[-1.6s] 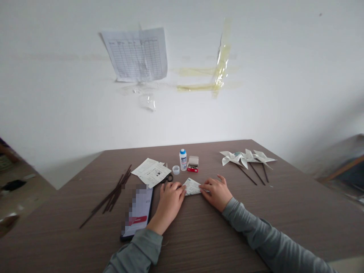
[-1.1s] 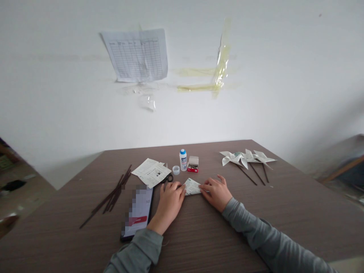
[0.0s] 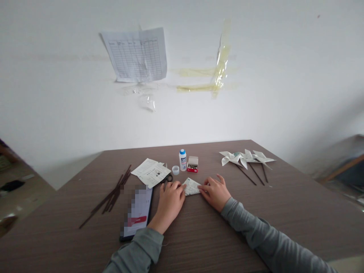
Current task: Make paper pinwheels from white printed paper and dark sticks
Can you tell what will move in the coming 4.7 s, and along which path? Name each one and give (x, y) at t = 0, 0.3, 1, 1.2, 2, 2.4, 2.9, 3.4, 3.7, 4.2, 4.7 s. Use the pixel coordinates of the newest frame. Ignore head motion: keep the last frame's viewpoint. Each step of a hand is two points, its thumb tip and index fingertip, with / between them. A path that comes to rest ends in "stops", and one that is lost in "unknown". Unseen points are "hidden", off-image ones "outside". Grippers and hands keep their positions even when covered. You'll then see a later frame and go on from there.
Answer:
left hand: (180, 191)/(187, 187) (184, 191)/(186, 189) (185, 194)/(185, 189) (185, 194)/(185, 188) (185, 194)/(186, 188) (186, 193)/(185, 188) (184, 193)/(185, 188) (186, 193)/(186, 188) (187, 193)/(186, 188) (181, 195)/(185, 187) (173, 197)/(180, 189)
right hand: (201, 189)/(196, 191) (200, 189)/(196, 189) (193, 194)/(196, 188) (194, 194)/(196, 185) (204, 191)/(205, 179) (211, 189)/(211, 180) (217, 189)/(211, 180) (200, 191)/(194, 183) (195, 193)/(190, 185) unknown

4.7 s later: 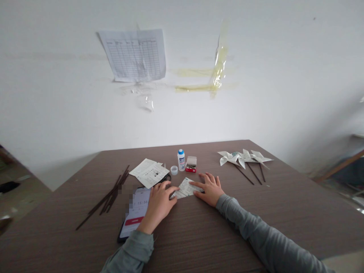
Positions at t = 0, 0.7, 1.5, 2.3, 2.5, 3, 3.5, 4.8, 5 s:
left hand: (171, 197)/(178, 189) (165, 199)/(173, 188) (182, 194)/(184, 188) (182, 195)/(184, 187) (179, 195)/(183, 187) (169, 197)/(175, 190) (166, 197)/(176, 191) (183, 194)/(183, 190) (182, 195)/(182, 189)
right hand: (193, 193)/(188, 183) (193, 193)/(189, 183) (193, 194)/(189, 184) (194, 195)/(191, 184) (197, 194)/(192, 185) (203, 193)/(198, 185) (210, 193)/(200, 185) (191, 194)/(190, 185) (194, 194)/(191, 183)

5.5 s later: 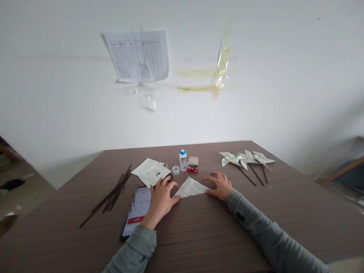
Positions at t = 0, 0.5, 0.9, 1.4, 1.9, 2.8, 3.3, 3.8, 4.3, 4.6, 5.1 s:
left hand: (175, 196)/(178, 189) (167, 197)/(173, 191) (166, 197)/(174, 188) (176, 194)/(180, 185) (174, 193)/(179, 188) (176, 187)/(180, 188) (179, 195)/(181, 191) (186, 199)/(190, 189) (187, 202)/(189, 188) (189, 202)/(186, 187) (177, 187)/(172, 179)
right hand: (207, 193)/(201, 180) (215, 191)/(207, 179) (214, 191)/(206, 180) (212, 190)/(201, 182) (205, 189)/(199, 184) (205, 188)/(203, 189) (202, 192)/(203, 193) (199, 201)/(185, 190) (198, 200)/(192, 185) stops

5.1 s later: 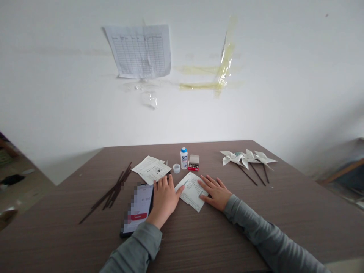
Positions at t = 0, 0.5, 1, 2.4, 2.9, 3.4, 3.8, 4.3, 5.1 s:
black-handled scissors: (169, 174) (169, 172) (171, 175) (178, 180) (181, 184) (190, 184) (194, 183) (202, 181) (208, 178)
left hand: (178, 185)/(173, 176) (178, 185)/(175, 180) (176, 186)/(173, 178) (175, 188)/(180, 191) (178, 195)/(182, 188) (180, 195)/(181, 189) (179, 195)/(181, 189) (179, 194)/(181, 189) (178, 192)/(180, 186)
right hand: (200, 197)/(195, 182) (201, 197)/(195, 182) (201, 197)/(195, 181) (201, 199)/(193, 186) (199, 199)/(189, 187) (203, 187)/(197, 185) (202, 187)/(198, 186) (207, 185)/(202, 183) (213, 181)/(209, 180)

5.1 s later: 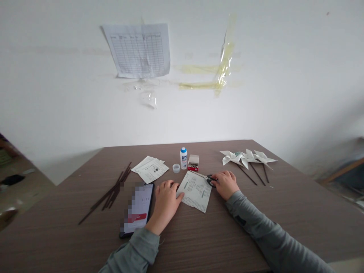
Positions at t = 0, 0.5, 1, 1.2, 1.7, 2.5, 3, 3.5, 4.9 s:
white printed paper square: (196, 190) (196, 190) (196, 190) (195, 188) (196, 178) (194, 176) (182, 167) (177, 164) (173, 162)
black-handled scissors: (207, 178) (208, 177) (207, 178) (208, 177) (212, 172) (215, 168) (210, 178) (204, 189) (196, 195)
left hand: (177, 192)/(179, 187) (176, 191)/(180, 189) (175, 190)/(180, 190) (176, 189)/(179, 186) (182, 189)/(183, 186) (192, 188)/(187, 188) (183, 181)/(178, 182) (181, 179)/(176, 180) (181, 176)/(174, 179)
right hand: (213, 181)/(208, 180) (212, 181)/(207, 177) (210, 185)/(205, 181) (210, 184)/(206, 180) (212, 178)/(210, 174) (211, 174)/(216, 170) unknown

